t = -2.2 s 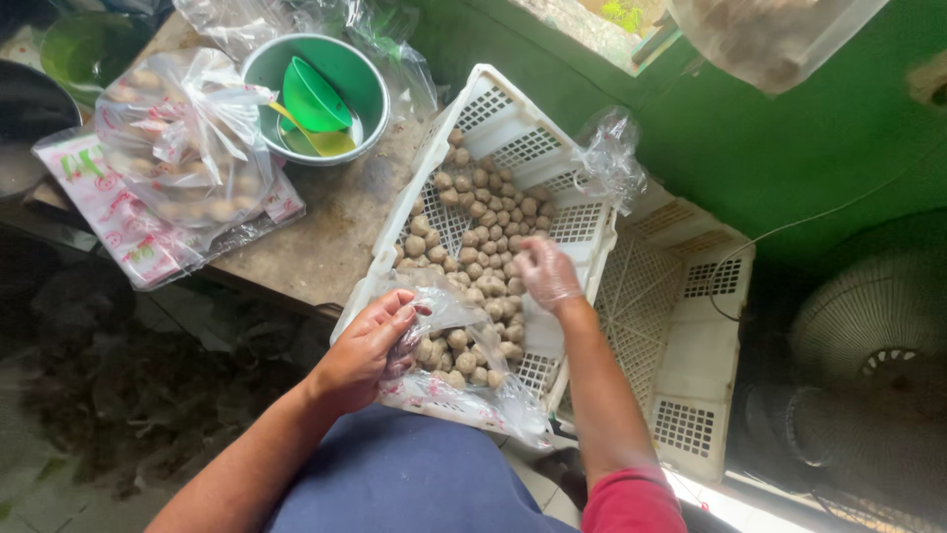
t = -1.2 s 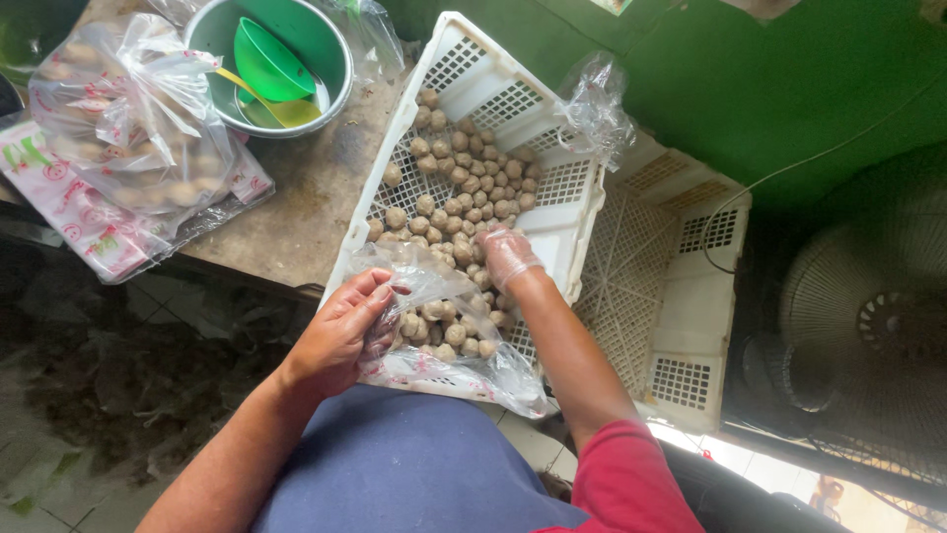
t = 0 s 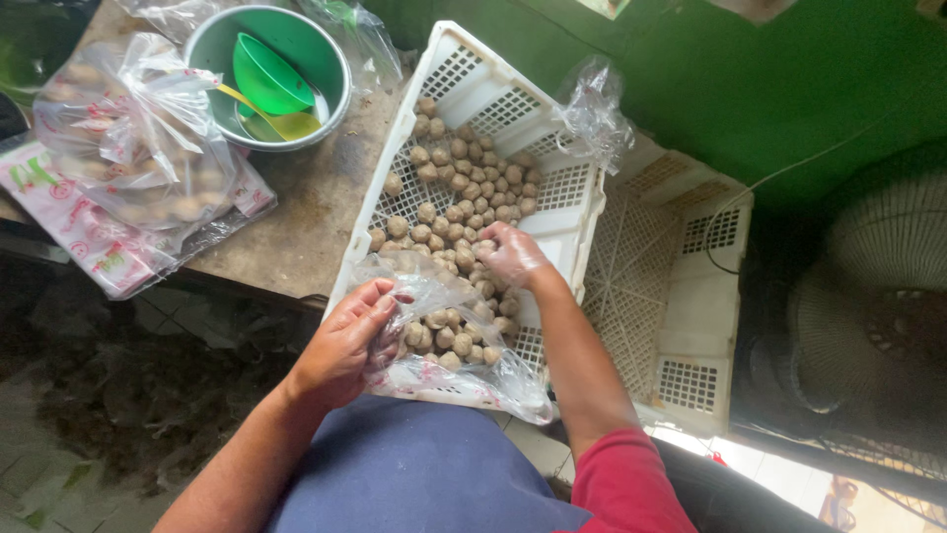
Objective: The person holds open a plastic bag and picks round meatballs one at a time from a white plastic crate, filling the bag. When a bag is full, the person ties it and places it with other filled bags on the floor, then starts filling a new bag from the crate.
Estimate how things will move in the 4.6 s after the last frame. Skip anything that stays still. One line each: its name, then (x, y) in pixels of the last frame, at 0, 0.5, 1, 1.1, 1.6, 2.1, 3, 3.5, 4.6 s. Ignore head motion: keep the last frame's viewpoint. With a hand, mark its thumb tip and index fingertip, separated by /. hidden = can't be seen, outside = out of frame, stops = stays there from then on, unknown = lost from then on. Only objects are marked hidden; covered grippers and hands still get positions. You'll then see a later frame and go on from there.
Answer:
clear plastic bag with red print: (447, 338) (448, 334) (448, 335) (449, 334) (440, 328) (447, 330) (433, 331) (427, 324) (456, 321)
round meatball: hidden hidden (519, 245) (531, 287) hidden hidden hidden hidden hidden
left hand: (390, 300)/(405, 303) (389, 298)/(403, 297) (396, 299)/(410, 299) (398, 294)/(413, 297) (391, 291)/(404, 294) (396, 289)/(412, 293) (391, 287)/(406, 290) (397, 284)/(410, 285) (411, 295)/(416, 297)
right hand: (483, 252)/(483, 240) (481, 250)/(481, 247) (501, 251)/(500, 248) (506, 299)/(501, 293) (422, 206)/(425, 193) (444, 215)/(446, 209) (381, 191)/(380, 176) (479, 292)/(461, 283) (514, 239)/(511, 229)

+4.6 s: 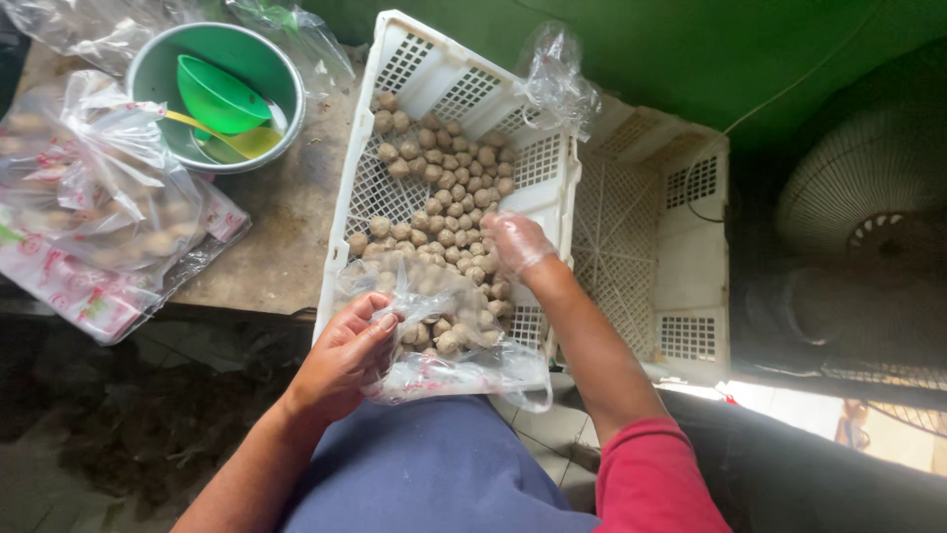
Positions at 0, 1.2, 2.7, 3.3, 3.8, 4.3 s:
left hand: (391, 314)/(397, 315) (404, 329)/(416, 339) (371, 304)/(379, 310) stops
right hand: (489, 237)/(486, 227) (378, 227)/(371, 205) (429, 236)/(431, 241) (388, 189)/(379, 158) (430, 222)/(432, 197) (402, 211)/(391, 204)

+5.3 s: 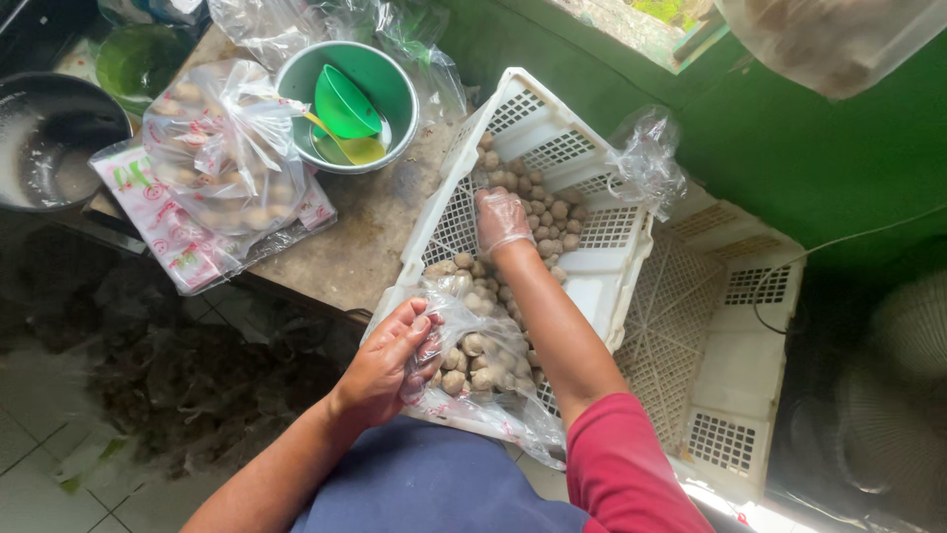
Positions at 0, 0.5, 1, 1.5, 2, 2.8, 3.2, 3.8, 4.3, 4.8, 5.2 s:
left hand: (427, 318)/(435, 322) (428, 323)/(435, 325) (427, 325)/(437, 327) (422, 326)/(432, 330) (453, 354)/(448, 326) (439, 328)/(450, 330) (440, 317)/(451, 321) stops
right hand: (485, 208)/(482, 199) (524, 300)/(508, 282) (533, 261)/(533, 255) (513, 243)/(510, 212) (511, 232)/(520, 214) (546, 277)/(548, 266) (477, 234)/(485, 229) (580, 239)/(567, 231) (507, 272)/(501, 265) (485, 245)/(485, 234) (484, 369)/(468, 339)

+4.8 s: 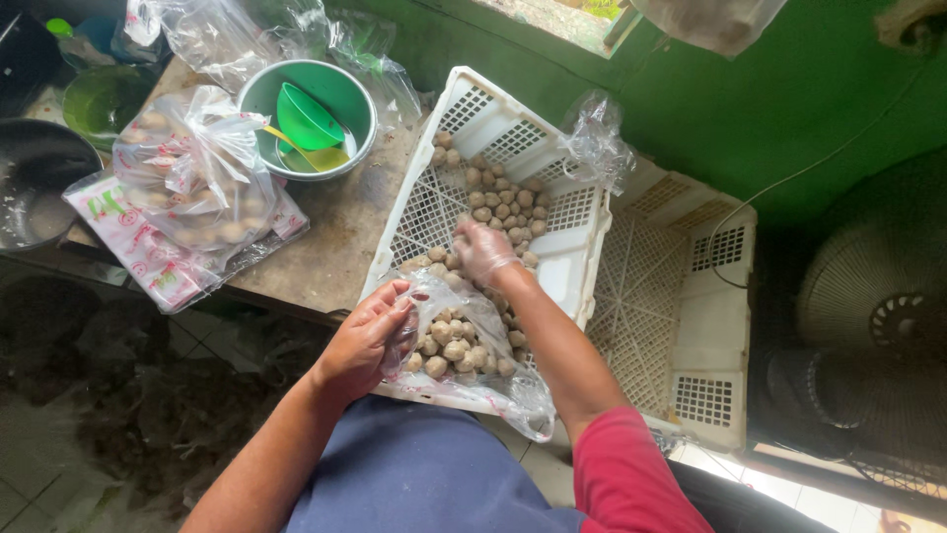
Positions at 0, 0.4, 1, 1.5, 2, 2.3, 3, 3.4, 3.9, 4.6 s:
right hand: (455, 239)/(455, 228) (463, 347)/(445, 321) (467, 204)/(468, 194) (494, 345)/(478, 320) (455, 239)/(454, 218) (475, 225)/(476, 213) (521, 327)/(512, 321) (440, 362)/(433, 337) (458, 182)/(463, 171) (470, 355)/(446, 331)

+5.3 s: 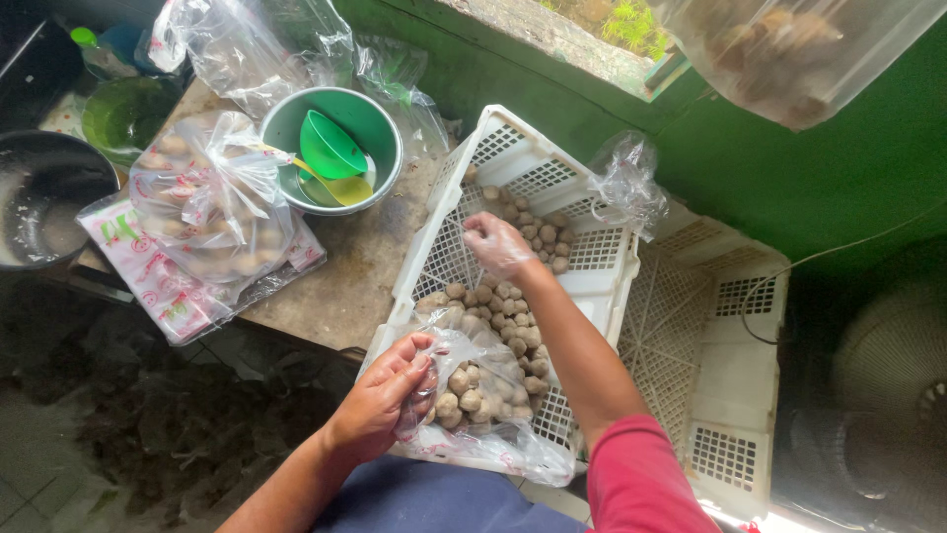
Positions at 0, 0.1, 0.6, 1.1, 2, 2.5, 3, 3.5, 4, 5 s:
left hand: (427, 358)/(440, 353) (427, 359)/(442, 354) (422, 355)/(434, 347) (424, 352)/(437, 346) (424, 349)/(438, 341) (426, 356)/(440, 348) (425, 353)/(437, 345) (424, 350)/(438, 342) (426, 354)/(438, 346) (446, 362)/(447, 355)
right hand: (464, 233)/(463, 228) (497, 273)/(487, 273) (488, 267)/(488, 256) (494, 260)/(491, 245) (488, 256)/(500, 249) (525, 279)/(519, 266) (521, 276)/(523, 264) (507, 273)/(505, 258) (507, 290)/(505, 280) (597, 437)/(593, 425)

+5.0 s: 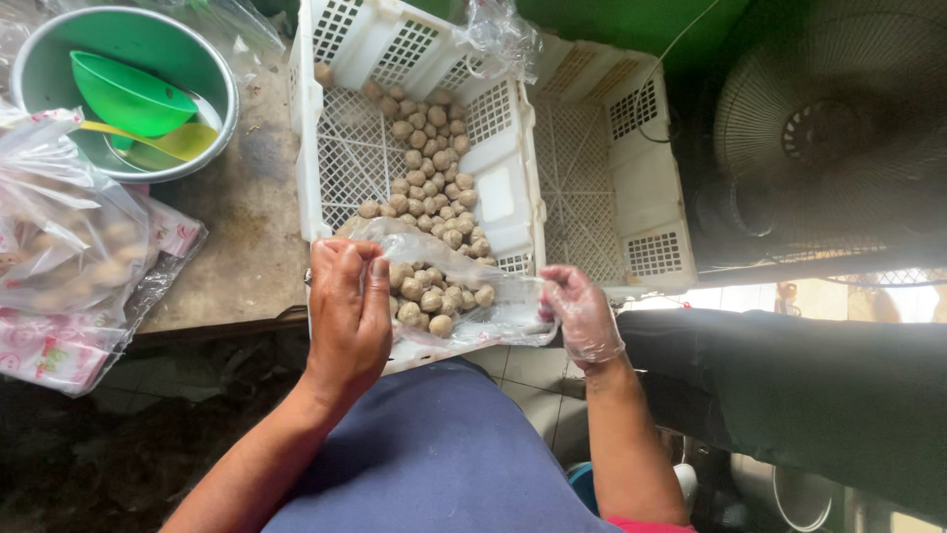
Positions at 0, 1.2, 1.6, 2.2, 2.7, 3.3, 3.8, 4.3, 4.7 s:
clear plastic bag with red print: (441, 296) (435, 295) (423, 291) (410, 299) (404, 297) (434, 297) (437, 294) (420, 303) (420, 297)
left hand: (375, 266)/(374, 261) (366, 292)/(373, 297) (348, 294)/(365, 296) (345, 289)/(363, 289) (336, 291)/(347, 277) (354, 294)/(370, 287) (342, 292)/(359, 288) (346, 292)/(359, 288) (347, 286)/(363, 285)
right hand: (544, 283)/(537, 275) (534, 214)/(540, 202) (431, 175)/(424, 167) (422, 329)/(393, 320) (425, 316)/(397, 262) (510, 222)/(492, 204) (416, 191)/(402, 173) (441, 302)/(401, 286) (407, 184)/(391, 175)

